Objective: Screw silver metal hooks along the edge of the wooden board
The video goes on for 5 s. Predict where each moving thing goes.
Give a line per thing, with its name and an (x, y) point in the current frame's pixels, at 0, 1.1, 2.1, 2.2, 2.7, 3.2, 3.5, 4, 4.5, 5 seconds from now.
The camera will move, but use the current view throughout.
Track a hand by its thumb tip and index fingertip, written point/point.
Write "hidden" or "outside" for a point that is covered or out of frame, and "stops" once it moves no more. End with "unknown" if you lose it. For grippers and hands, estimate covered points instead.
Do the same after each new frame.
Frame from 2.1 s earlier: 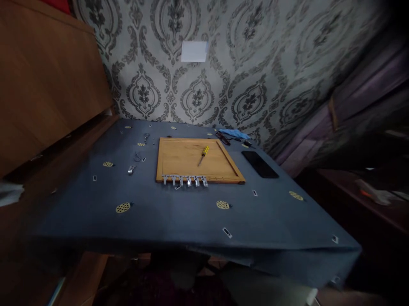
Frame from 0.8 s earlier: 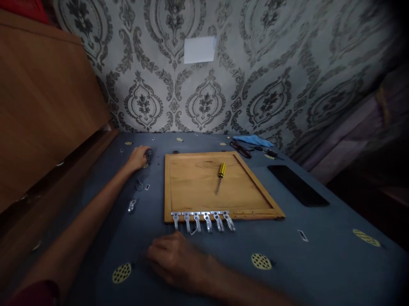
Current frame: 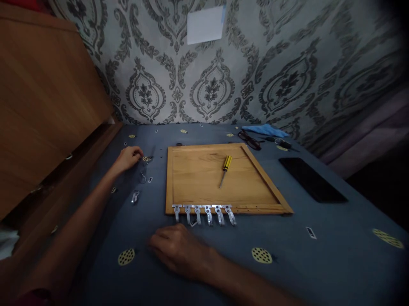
silver metal hook: (144, 159) (144, 168) (205, 221) (203, 223) (206, 227) (247, 230) (251, 216) (246, 214) stops
left hand: (143, 155)/(143, 156) (142, 160)/(140, 167) (184, 211)/(184, 194) (187, 211)/(185, 196) (200, 234)/(193, 207) (229, 234)/(225, 207) (237, 225)/(231, 197) (237, 230)/(240, 200) (237, 229)/(239, 201) (239, 228)/(243, 202)
right hand: (153, 248)/(153, 249) (149, 246)/(151, 248) (205, 238)/(199, 241) (203, 244)/(195, 247) (205, 246)/(201, 257) (248, 250)/(248, 254) (251, 228)/(251, 233) (248, 226)/(247, 231) (248, 224)/(252, 234) (247, 224)/(252, 234)

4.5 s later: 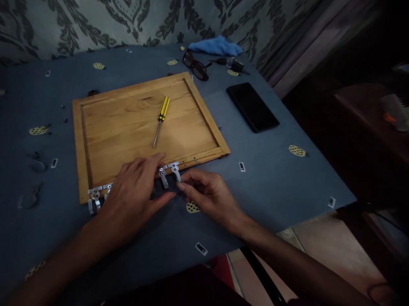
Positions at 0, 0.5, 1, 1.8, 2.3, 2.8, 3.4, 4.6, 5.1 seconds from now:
left hand: (169, 190)/(168, 158) (172, 187)/(173, 158) (171, 187)/(172, 155) (173, 185)/(172, 156) (173, 184)/(172, 155) (171, 188)/(170, 156) (166, 186)/(168, 155) (175, 184)/(176, 158) (173, 182)/(175, 155)

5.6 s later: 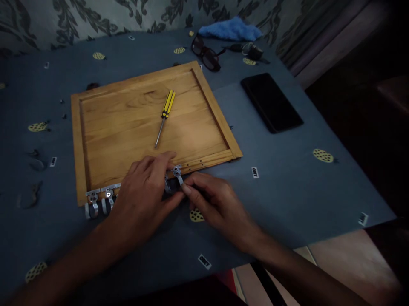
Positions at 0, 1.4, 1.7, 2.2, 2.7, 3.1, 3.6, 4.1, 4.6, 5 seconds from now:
right hand: (182, 185)/(189, 202) (181, 184)/(187, 201) (181, 184)/(186, 202) (180, 185)/(186, 202) (181, 184)/(186, 202) (190, 180)/(185, 182) (195, 184)/(178, 177) (194, 184)/(182, 184) (197, 183)/(180, 183) (198, 182)/(179, 183)

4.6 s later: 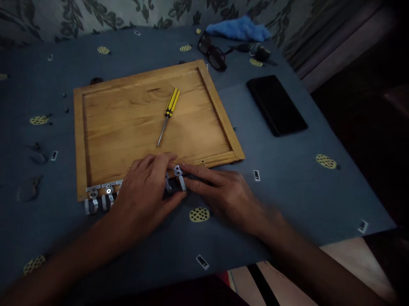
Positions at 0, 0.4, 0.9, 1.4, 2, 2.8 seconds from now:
left hand: (176, 187)/(178, 161) (176, 189)/(177, 154) (172, 192)/(174, 155) (168, 189)/(173, 154) (168, 189)/(174, 154) (179, 194)/(181, 157)

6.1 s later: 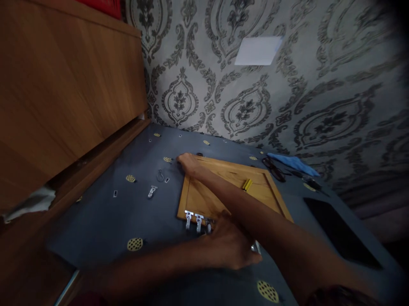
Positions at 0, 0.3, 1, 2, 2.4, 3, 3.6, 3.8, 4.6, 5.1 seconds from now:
small screw: hidden (179, 159) (274, 226) (256, 232) hidden hidden hidden hidden hidden hidden
right hand: (176, 168)/(176, 162) (175, 162)/(176, 157) (271, 226)/(271, 221) (254, 235)/(253, 228) (258, 237)/(255, 223) (261, 240)/(261, 219) (257, 239)/(256, 218) (265, 241)/(262, 226) (262, 222)/(255, 221) (241, 186)/(248, 191)

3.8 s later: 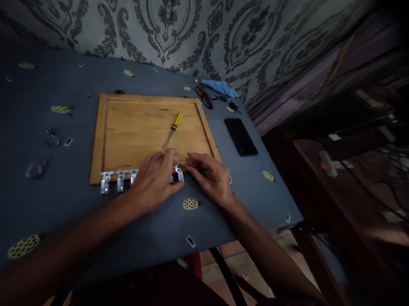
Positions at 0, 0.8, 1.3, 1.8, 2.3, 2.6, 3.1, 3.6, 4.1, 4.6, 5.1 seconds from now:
yellow and black screwdriver: (174, 128) (174, 128) (176, 126) (222, 137) (214, 144) (214, 144) (210, 148) (207, 150) stops
right hand: (187, 167)/(184, 155) (186, 151)/(182, 152) (172, 122)/(178, 125) (224, 124)/(220, 133) (215, 136)/(212, 141) (214, 135)/(211, 141) (208, 142)/(206, 143) (201, 149)/(199, 143) (196, 150)/(195, 147) (199, 151)/(192, 141) (198, 153)/(196, 142)

